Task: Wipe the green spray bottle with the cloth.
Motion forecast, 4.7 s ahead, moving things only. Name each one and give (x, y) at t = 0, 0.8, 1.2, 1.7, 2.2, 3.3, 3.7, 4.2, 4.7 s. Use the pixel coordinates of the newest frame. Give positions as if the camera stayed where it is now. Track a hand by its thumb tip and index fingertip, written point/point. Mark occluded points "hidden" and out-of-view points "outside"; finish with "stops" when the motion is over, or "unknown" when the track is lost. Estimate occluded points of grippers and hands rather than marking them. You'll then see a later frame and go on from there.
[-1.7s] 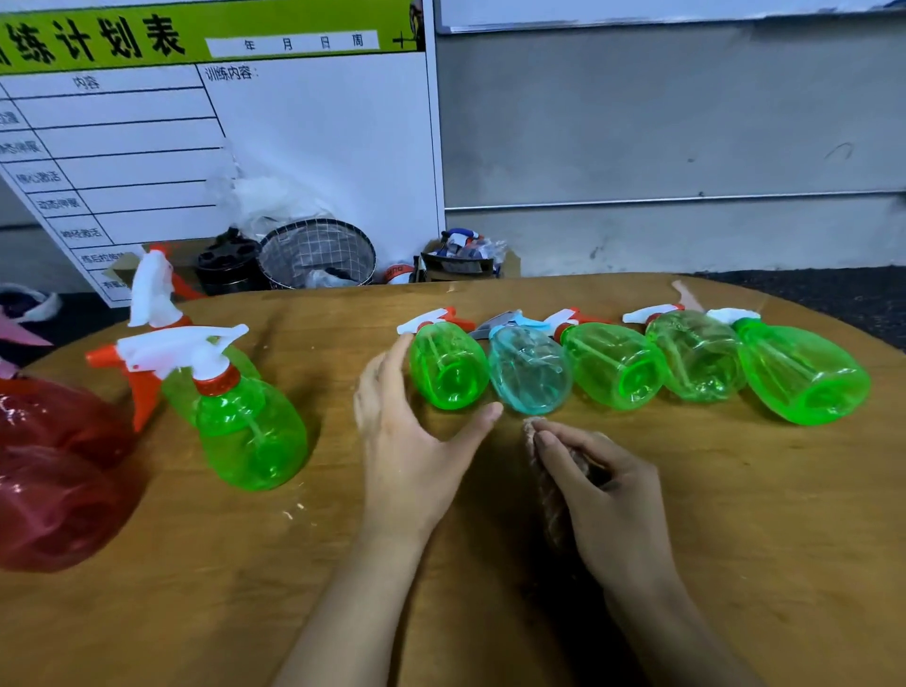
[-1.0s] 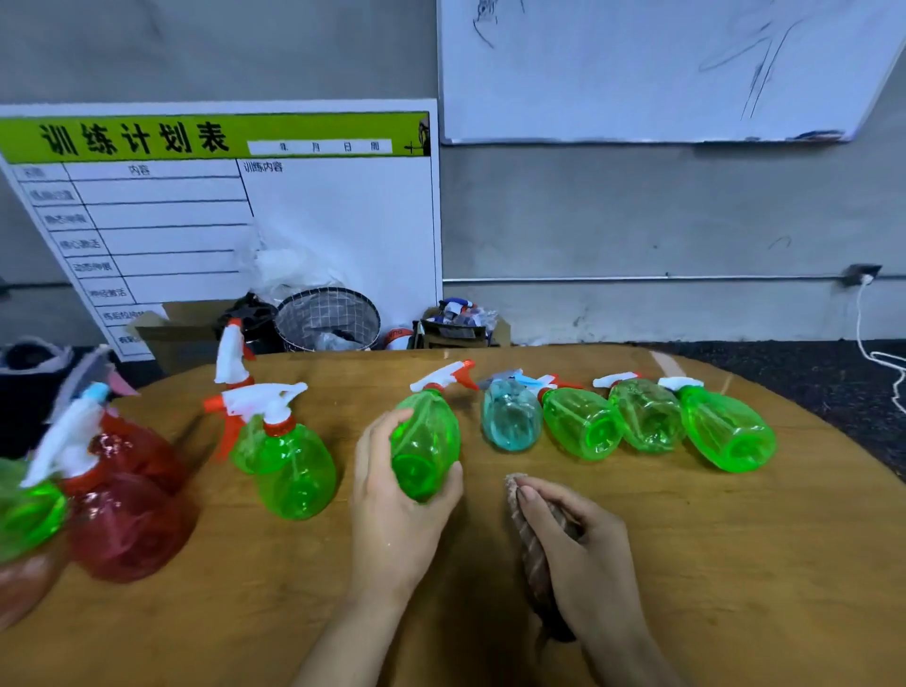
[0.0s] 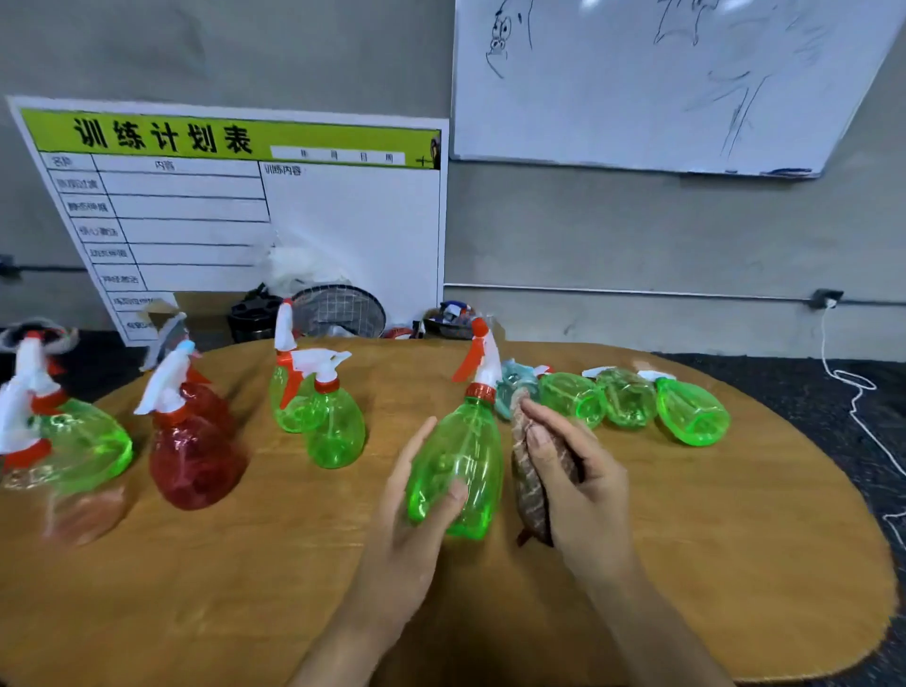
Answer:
green spray bottle: (460, 460) (479, 539) (437, 495) (449, 495) (448, 515) (449, 516) (435, 489) (437, 489) (454, 511)
brown patterned cloth: (532, 482) (526, 514) (423, 538) (465, 479) (487, 482) (489, 484) (423, 523) (422, 528) (501, 485)
left hand: (471, 486)/(441, 420) (443, 509)/(465, 479) (395, 503)/(418, 471) (416, 479)/(438, 454) (420, 495)/(439, 471) (426, 501)/(439, 469) (399, 490)/(420, 460) (401, 488)/(420, 460) (472, 524)/(458, 473)
right hand: (531, 434)/(522, 403) (502, 479)/(483, 462) (417, 558)/(406, 536) (460, 494)/(448, 472) (476, 465)/(460, 450) (477, 466)/(461, 449) (415, 540)/(405, 518) (416, 546)/(408, 521) (488, 467)/(474, 449)

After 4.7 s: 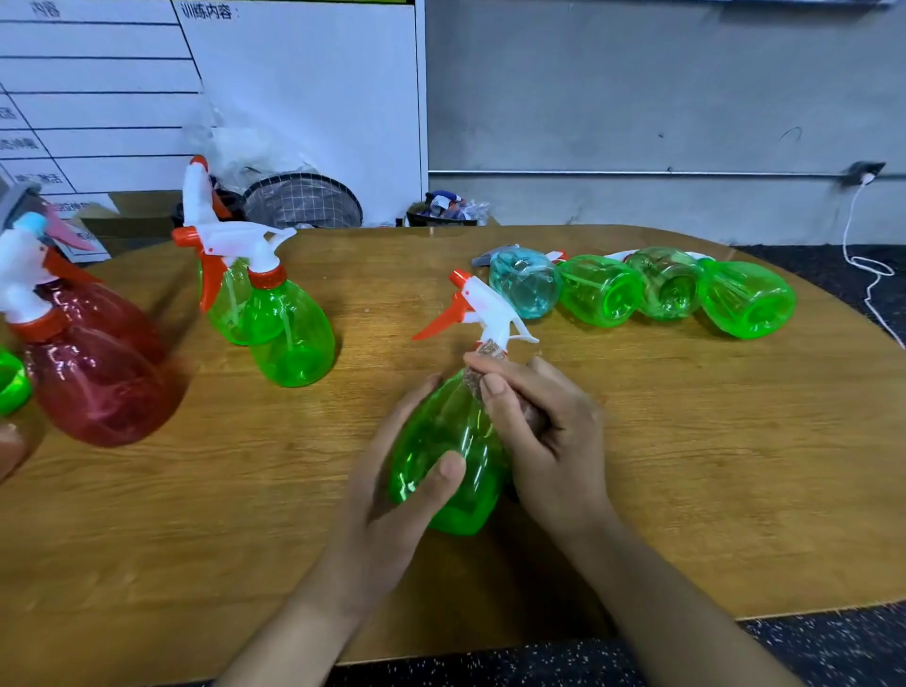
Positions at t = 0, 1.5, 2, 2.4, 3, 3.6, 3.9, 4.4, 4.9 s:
green spray bottle: (453, 439) (434, 400) (417, 406) (453, 445) (438, 437) (450, 437) (430, 398) (421, 402) (457, 443)
brown patterned cloth: (518, 399) (433, 424) (401, 461) (504, 398) (491, 412) (500, 398) (421, 431) (402, 449) (496, 378)
left hand: (481, 459)/(456, 386) (383, 406)/(413, 363) (366, 400)/(401, 357) (468, 456)/(454, 385) (407, 416)/(431, 373) (416, 419)/(444, 376) (388, 399)/(414, 361) (384, 395)/(405, 363) (413, 423)/(448, 388)
right hand: (500, 376)/(478, 352) (425, 442)/(410, 410) (392, 492)/(375, 459) (506, 378)/(480, 354) (465, 400)/(443, 378) (491, 388)/(470, 362) (410, 461)/(396, 431) (397, 477)/(383, 444) (507, 374)/(481, 354)

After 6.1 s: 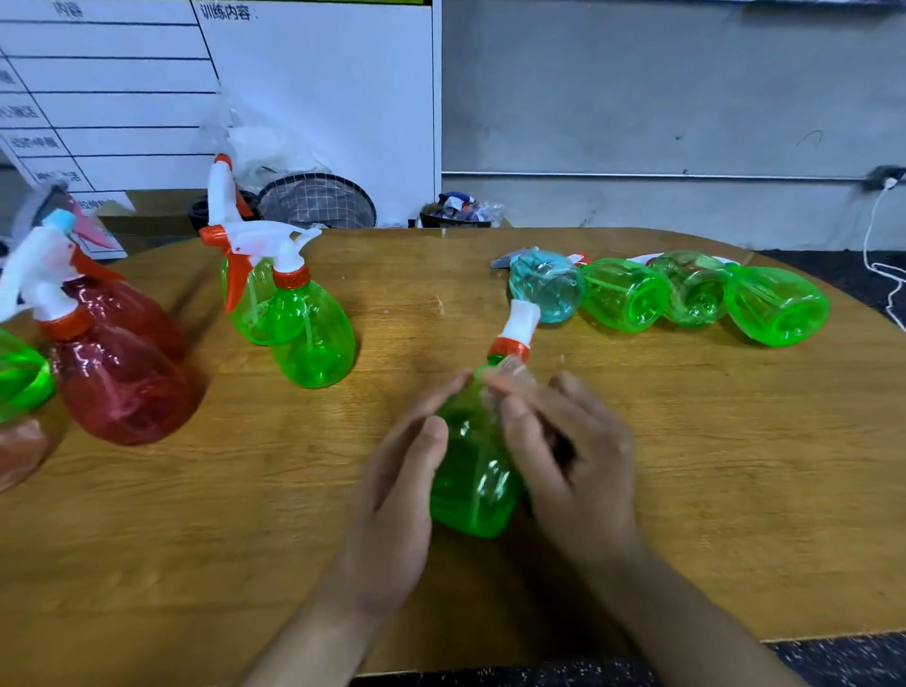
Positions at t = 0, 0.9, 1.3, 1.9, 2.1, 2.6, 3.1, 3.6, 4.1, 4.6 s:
green spray bottle: (476, 450) (472, 453) (456, 406) (501, 441) (496, 451) (460, 406) (439, 411) (476, 459) (465, 408) (461, 417)
brown patterned cloth: (518, 394) (509, 396) (468, 431) (542, 371) (521, 380) (464, 439) (430, 465) (525, 397) (481, 423) (546, 411)
left hand: (442, 422)/(477, 383) (436, 429)/(466, 390) (414, 393)/(444, 356) (474, 441)/(483, 377) (467, 435)/(479, 378) (431, 404)/(444, 364) (404, 408)/(424, 361) (448, 434)/(470, 392) (431, 401)/(448, 362) (487, 444)/(437, 354)
right hand: (518, 399)/(500, 367) (508, 410)/(490, 379) (467, 445)/(447, 412) (565, 364)/(546, 331) (537, 375)/(511, 352) (460, 461)/(441, 428) (419, 493)/(402, 462) (523, 398)/(500, 373) (481, 437)/(461, 403) (558, 378)/(540, 342)

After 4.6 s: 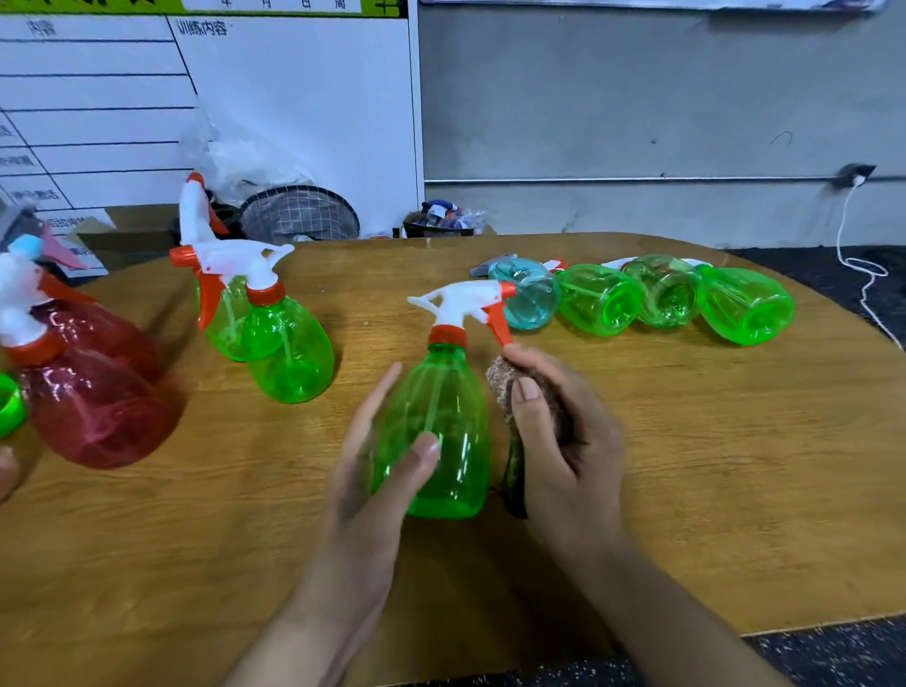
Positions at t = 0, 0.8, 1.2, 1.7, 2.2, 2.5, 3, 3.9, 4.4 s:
green spray bottle: (435, 428) (430, 449) (407, 413) (447, 455) (455, 454) (447, 445) (455, 445) (426, 418) (470, 467)
brown patterned cloth: (518, 418) (466, 402) (417, 452) (479, 393) (486, 389) (490, 392) (490, 388) (439, 429) (505, 388)
left hand: (458, 453)/(410, 366) (433, 435)/(419, 378) (376, 411)/(393, 366) (431, 434)/(430, 385) (438, 435)/(436, 387) (480, 476)/(440, 385) (428, 438)/(437, 377) (381, 418)/(413, 377) (437, 432)/(458, 401)
right hand: (529, 385)/(511, 350) (482, 418)/(459, 376) (415, 483)/(394, 441) (490, 403)/(468, 370) (499, 397)/(477, 364) (509, 383)/(482, 350) (507, 383)/(480, 355) (432, 457)/(418, 423) (508, 391)/(489, 362)

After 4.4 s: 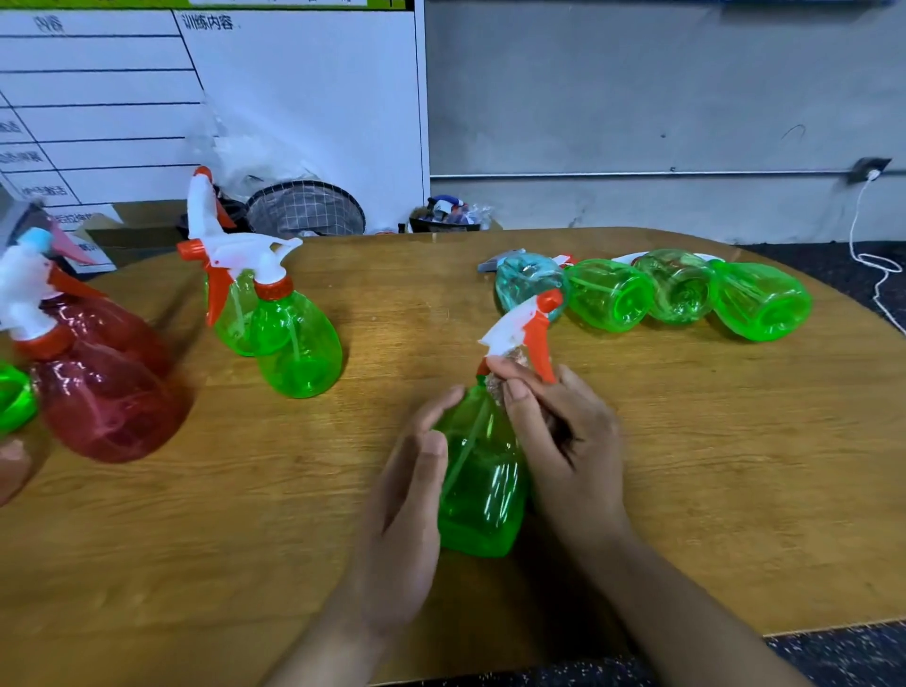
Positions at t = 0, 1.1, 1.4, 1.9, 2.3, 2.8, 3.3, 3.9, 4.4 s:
green spray bottle: (480, 465) (426, 414) (473, 466) (448, 447) (422, 413) (464, 454) (484, 455) (473, 459) (432, 416)
brown patterned cloth: (515, 385) (426, 458) (504, 388) (476, 415) (422, 456) (500, 390) (528, 385) (524, 399) (439, 440)
left hand: (446, 429)/(467, 398) (378, 404)/(407, 359) (432, 434)/(459, 392) (423, 409)/(444, 379) (372, 405)/(402, 370) (496, 460)/(465, 392) (451, 442)/(473, 393) (435, 436)/(461, 397) (402, 410)/(423, 376)
right hand: (519, 388)/(499, 359) (420, 481)/(401, 455) (511, 388)/(486, 364) (472, 424)/(455, 397) (413, 483)/(394, 451) (514, 389)/(488, 363) (523, 373)/(496, 352) (511, 390)/(487, 367) (433, 459)/(415, 433)

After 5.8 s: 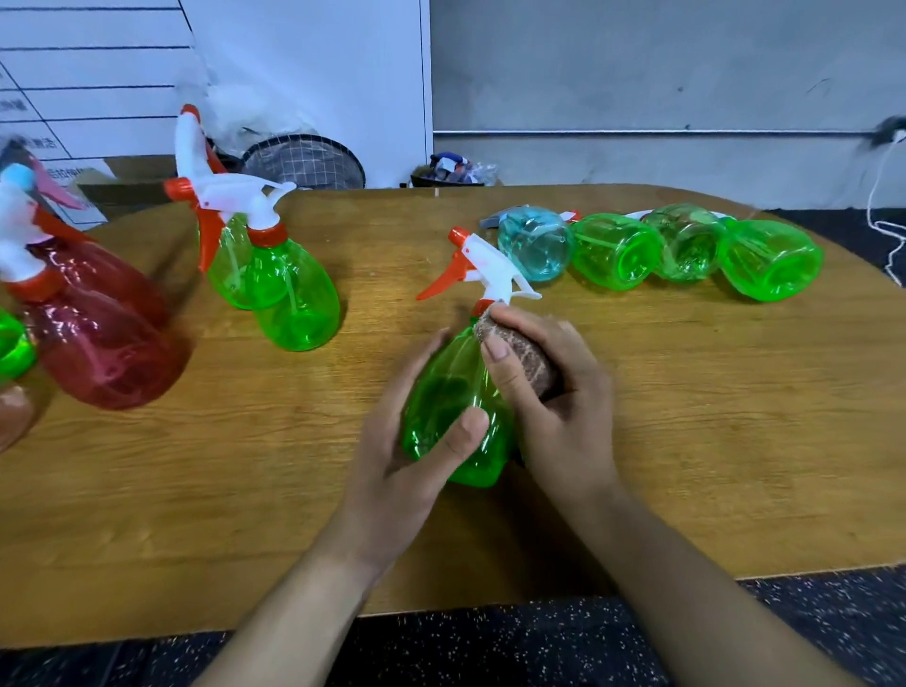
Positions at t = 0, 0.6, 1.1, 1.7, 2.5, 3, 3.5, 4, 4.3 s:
green spray bottle: (457, 397) (474, 415) (481, 413) (493, 421) (486, 416) (484, 413) (485, 420) (488, 417) (501, 430)
brown patterned cloth: (521, 357) (558, 332) (582, 316) (588, 288) (562, 317) (588, 321) (610, 336) (659, 345) (623, 337)
left hand: (477, 415)/(455, 341) (505, 449)/(476, 354) (500, 454)/(478, 362) (520, 463)/(495, 358) (513, 457)/(488, 358) (507, 451)/(481, 354) (507, 462)/(490, 362) (507, 461)/(487, 362) (520, 473)/(507, 370)
right hand: (497, 344)/(499, 313) (517, 319)/(513, 296) (541, 303)/(538, 284) (547, 271)/(549, 247) (526, 306)/(525, 285) (538, 312)/(536, 292) (562, 286)/(554, 262) (609, 289)/(598, 274) (580, 265)/(568, 245)

